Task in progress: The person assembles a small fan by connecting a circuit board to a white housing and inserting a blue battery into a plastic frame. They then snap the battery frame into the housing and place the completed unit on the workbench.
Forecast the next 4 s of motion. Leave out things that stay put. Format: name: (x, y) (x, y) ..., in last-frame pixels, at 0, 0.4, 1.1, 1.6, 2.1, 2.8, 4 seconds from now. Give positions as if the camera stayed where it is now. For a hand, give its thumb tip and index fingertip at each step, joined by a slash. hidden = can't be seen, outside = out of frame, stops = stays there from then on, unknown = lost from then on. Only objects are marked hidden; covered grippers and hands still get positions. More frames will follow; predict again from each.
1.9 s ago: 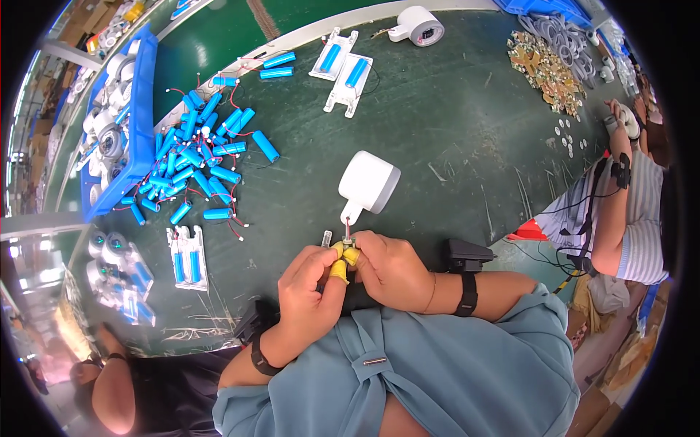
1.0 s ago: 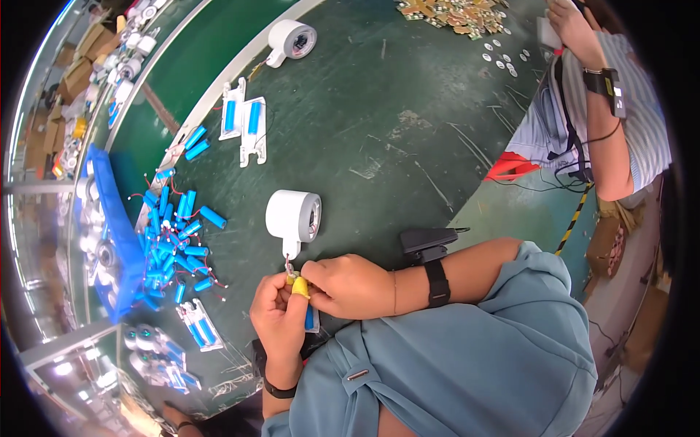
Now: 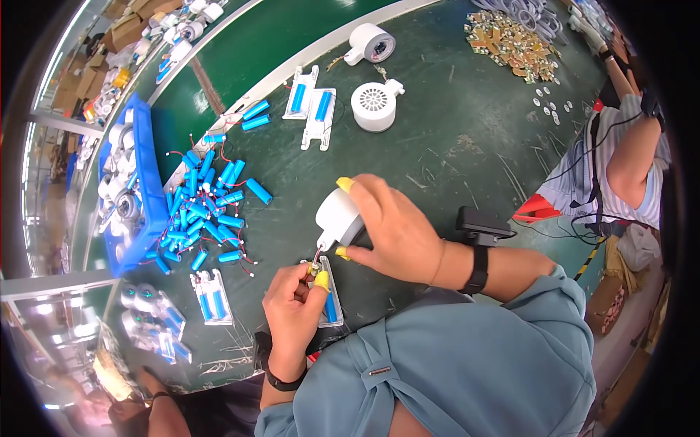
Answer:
white fan head with wired circuit board: (341, 216) (332, 217) (330, 219) (329, 219) (328, 219) (324, 219) hidden
left hand: (318, 281)/(313, 267) (313, 283)/(310, 266) (313, 283)/(309, 266) (312, 284)/(309, 266) (311, 284)/(310, 266) (303, 289)/(292, 265) (99, 221)/(99, 217)
right hand: (358, 246)/(351, 190) (348, 243)/(339, 191) (346, 245)/(335, 195) (347, 247)/(333, 196) (345, 247)/(332, 197) (344, 249)/(328, 196) (342, 240)/(333, 228)

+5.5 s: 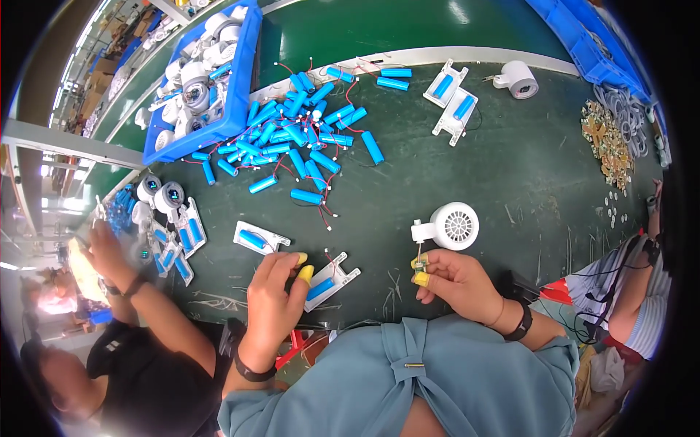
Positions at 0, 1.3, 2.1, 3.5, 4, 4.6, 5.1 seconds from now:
white fan head with wired circuit board: (453, 226) (452, 226) (450, 228) (453, 221) (447, 222) (444, 222) (416, 238)
white plastic frame with blue battery: (326, 284) (388, 263) (378, 301) (406, 297) (406, 297) (406, 297) (392, 306)
left hand: (301, 278)/(300, 259) (389, 280)/(393, 269) (386, 278)/(391, 274) (389, 275)/(397, 258) (397, 271)/(395, 254) (392, 274)/(392, 256) (370, 272)/(378, 256)
right hand: (423, 279)/(413, 268) (417, 278)/(408, 282) (417, 280)/(407, 281) (408, 273)/(410, 264) (400, 279)/(408, 264) (448, 254)/(485, 205) (427, 238)/(427, 224)

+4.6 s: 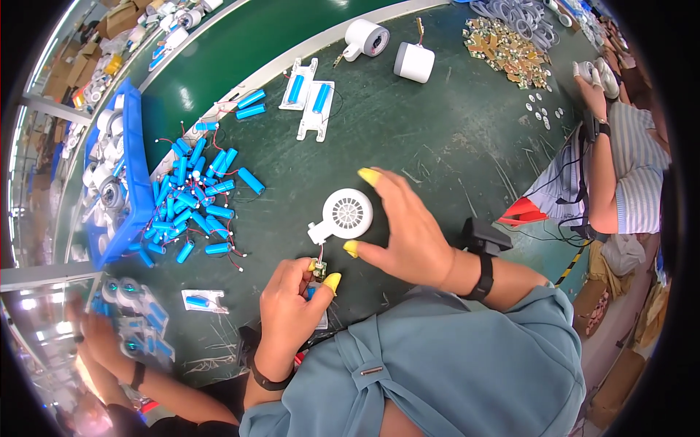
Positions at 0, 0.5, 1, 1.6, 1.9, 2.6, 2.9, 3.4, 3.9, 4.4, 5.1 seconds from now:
white fan head with wired circuit board: (347, 214) (315, 245) hidden hidden hidden hidden hidden hidden hidden hidden hidden
white fan head with wired circuit board: (413, 62) (413, 62) (413, 62) (426, 95) (341, 186) (318, 204) (318, 206) (316, 207) (311, 209) (305, 209) (295, 212)
white plastic frame with blue battery: (315, 297) (304, 320) hidden hidden hidden hidden hidden hidden hidden hidden hidden
white plastic frame with blue battery: (203, 300) (203, 300) (203, 300) (202, 300) (228, 307) (312, 302) stops
left hand: (322, 282)/(312, 268) (280, 295)/(288, 275) (113, 346)/(103, 338) (215, 321)/(216, 306) (239, 311)/(242, 300) (315, 288)/(319, 279) (315, 288)/(317, 275) (318, 291)/(317, 280) (312, 288)/(311, 277) (314, 281)/(313, 271) (300, 285)/(301, 272)
right hand: (362, 243)/(370, 181) (329, 239)/(334, 222) (426, 42)/(403, 23) (435, 128)/(427, 128) (362, 254)/(341, 241) (340, 273)/(334, 283) (339, 275)/(332, 283) (336, 279)/(341, 276) (331, 283)/(337, 277) (326, 287)/(335, 277) (338, 276)/(343, 270)

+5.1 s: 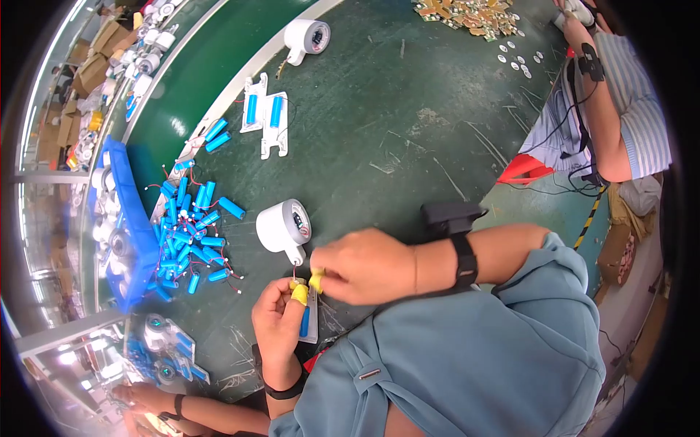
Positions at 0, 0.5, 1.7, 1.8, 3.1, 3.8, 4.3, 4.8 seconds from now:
white fan head with wired circuit board: (307, 37) (307, 37) (316, 135) (316, 143) (311, 202) (310, 209) stops
white plastic frame with blue battery: hidden hidden (205, 330) (212, 329) (309, 294) (324, 297) (326, 293) (305, 297)
left hand: (299, 296)/(298, 284) (288, 299)/(295, 292) (224, 342)/(208, 335) (236, 341)/(218, 334) (288, 291)/(283, 280) (313, 289)/(313, 277) (317, 294)/(314, 277) (314, 287)/(306, 272)
right hand: (326, 285)/(332, 277) (334, 239)/(333, 231) (340, 179)/(336, 176) (341, 191)/(336, 188) (335, 270)/(332, 275) (340, 272)/(335, 274) (337, 273)/(334, 269) (331, 281)/(335, 270)

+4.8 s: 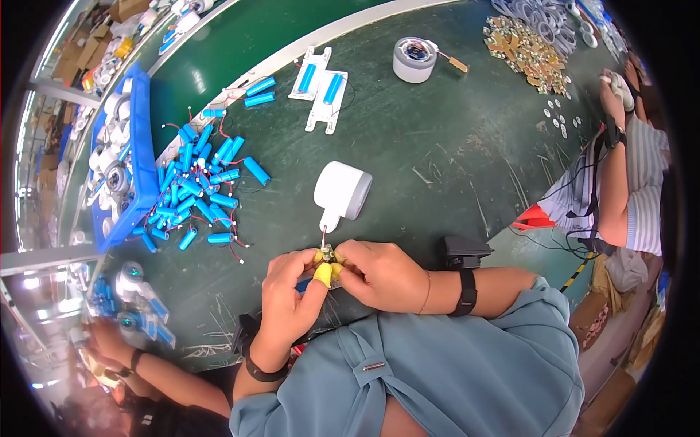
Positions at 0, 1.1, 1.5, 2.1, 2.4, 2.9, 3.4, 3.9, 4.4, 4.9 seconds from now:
white fan head with wired circuit board: (342, 191) (339, 195) (169, 274) hidden hidden hidden hidden hidden hidden hidden
white fan head with wired circuit board: (415, 59) (415, 59) (415, 59) (415, 59) (415, 59) (415, 59) (403, 98) (344, 182) stops
white plastic frame with blue battery: (312, 282) (318, 281) (159, 306) hidden hidden hidden hidden hidden hidden hidden
white plastic frame with blue battery: (329, 97) (329, 97) (329, 97) (329, 97) (329, 97) (306, 190) (317, 241) (326, 276) (331, 281) (338, 279)
left hand: (323, 274)/(319, 256) (308, 268)/(307, 255) (133, 289)/(145, 283) (105, 269)/(99, 267) (248, 149)/(244, 124) (318, 242)/(316, 201) (311, 244)/(323, 222) (312, 263)/(320, 250) (323, 268)/(328, 259) (327, 277)/(327, 261)
right hand: (343, 272)/(350, 262) (355, 253)/(358, 254) (366, 243)/(363, 248) (369, 241)/(361, 242) (367, 238)/(360, 241) (464, 80)/(463, 60) (421, 161)/(410, 161) (353, 257)/(344, 262) (352, 261)/(346, 266) (350, 264)/(353, 261)

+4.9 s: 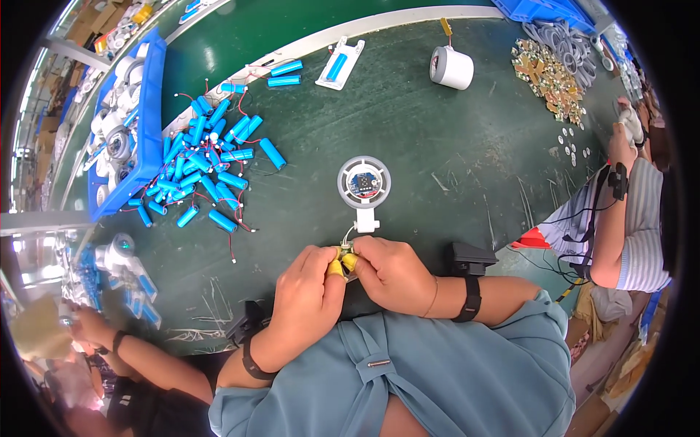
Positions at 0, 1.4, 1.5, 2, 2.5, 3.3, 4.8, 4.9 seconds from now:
white fan head with wired circuit board: (364, 181) (363, 183) (363, 183) (361, 186) (342, 233) hidden hidden hidden
white fan head with wired circuit board: (451, 68) (451, 68) (451, 68) (451, 68) (451, 68) (451, 68) (374, 190) (370, 191)
white plastic frame with blue battery: (346, 275) hidden hidden (344, 284) (378, 317) hidden hidden hidden
white plastic frame with blue battery: (339, 64) (339, 64) (339, 64) (339, 64) (339, 64) (339, 64) (319, 239) (311, 243)
left hand: (334, 272)/(336, 255) (339, 261)/(335, 247) (337, 260)/(335, 247) (339, 262)/(341, 249) (371, 297)/(372, 291) (86, 261)/(87, 264) (315, 257)/(318, 239) (335, 269)/(336, 249)
right hand: (357, 262)/(361, 258) (348, 270)/(358, 258) (350, 270)/(359, 259) (361, 210)/(346, 165) (373, 229)/(362, 187) (366, 232)/(351, 212) (365, 256)/(356, 255) (357, 261)/(348, 258)

